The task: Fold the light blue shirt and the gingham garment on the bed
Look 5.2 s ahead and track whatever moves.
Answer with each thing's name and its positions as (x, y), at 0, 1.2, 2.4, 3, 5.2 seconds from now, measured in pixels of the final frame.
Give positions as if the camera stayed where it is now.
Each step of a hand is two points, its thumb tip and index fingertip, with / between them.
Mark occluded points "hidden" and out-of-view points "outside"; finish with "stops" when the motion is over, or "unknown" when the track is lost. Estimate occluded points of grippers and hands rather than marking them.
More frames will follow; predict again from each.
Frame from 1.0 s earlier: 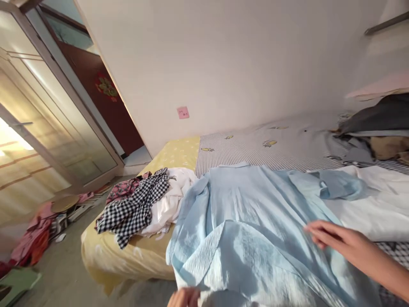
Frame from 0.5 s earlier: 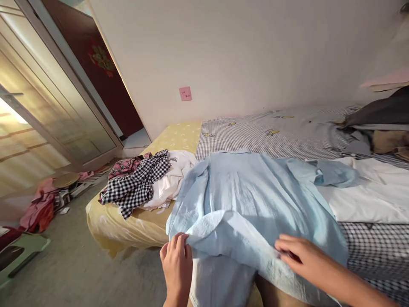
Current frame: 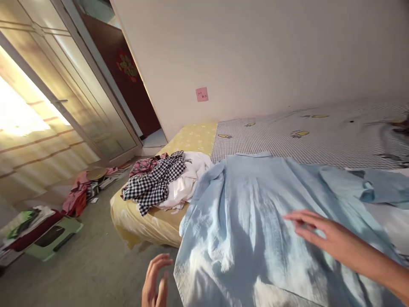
light blue shirt: (262, 230) (265, 202) (251, 205) (255, 213) (257, 201)
left hand: (164, 260)/(168, 256) (154, 144)/(148, 143) (207, 166)/(200, 162) (215, 177)/(212, 168) unknown
right hand: (292, 226)/(283, 218) (263, 200)/(260, 191) (264, 202)/(261, 192) (264, 200)/(261, 190) (335, 161)/(322, 144)

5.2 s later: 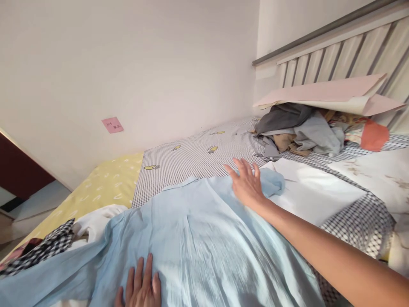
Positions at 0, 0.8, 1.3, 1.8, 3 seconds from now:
light blue shirt: (198, 252) (214, 285) (217, 287) (212, 299) (172, 300)
right hand: (237, 179)/(225, 167) (212, 239)/(202, 222) (188, 287)/(183, 264) (188, 288)/(185, 262) (186, 293)/(179, 268)

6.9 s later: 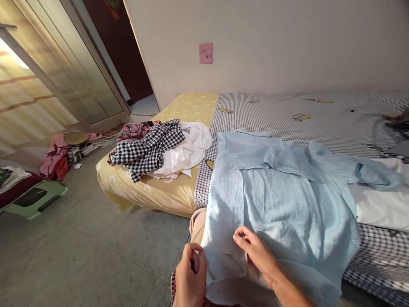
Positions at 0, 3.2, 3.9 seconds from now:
light blue shirt: (272, 205) hidden (257, 186)
left hand: (201, 251)/(201, 255) (223, 167)/(223, 158) (222, 167)/(223, 157)

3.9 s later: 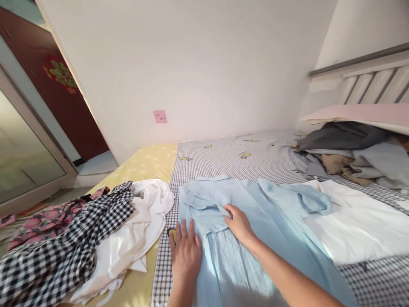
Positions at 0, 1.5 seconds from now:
light blue shirt: (236, 252) (243, 259)
right hand: (227, 218)/(222, 213) outside/(273, 289)

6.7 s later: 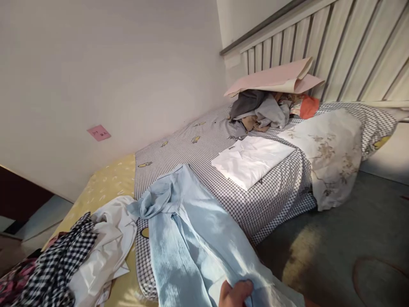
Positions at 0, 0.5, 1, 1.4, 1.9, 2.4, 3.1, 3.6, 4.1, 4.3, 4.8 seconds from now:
light blue shirt: (192, 239) (196, 245) (207, 248) (208, 249) (196, 236) (184, 223) (184, 223) (184, 223) (184, 223) (182, 217) (174, 211)
left hand: (247, 277)/(241, 266) (251, 296)/(251, 293) outside outside unknown

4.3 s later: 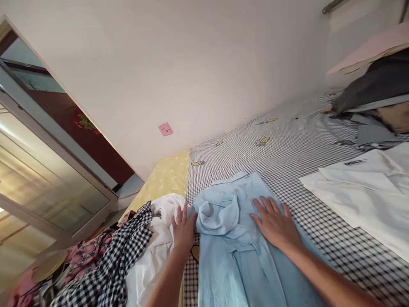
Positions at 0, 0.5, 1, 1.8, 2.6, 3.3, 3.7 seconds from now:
light blue shirt: (246, 252) (252, 261) (253, 258) (255, 254) (253, 256) (250, 251) (250, 256)
left hand: (186, 225)/(195, 215) (156, 212)/(155, 215) unknown
right hand: (255, 212)/(255, 201) (255, 212)/(255, 199) (253, 211)/(254, 199) (257, 214)/(252, 199) (258, 215)/(252, 198) (275, 202)/(270, 186) (252, 235)/(245, 219)

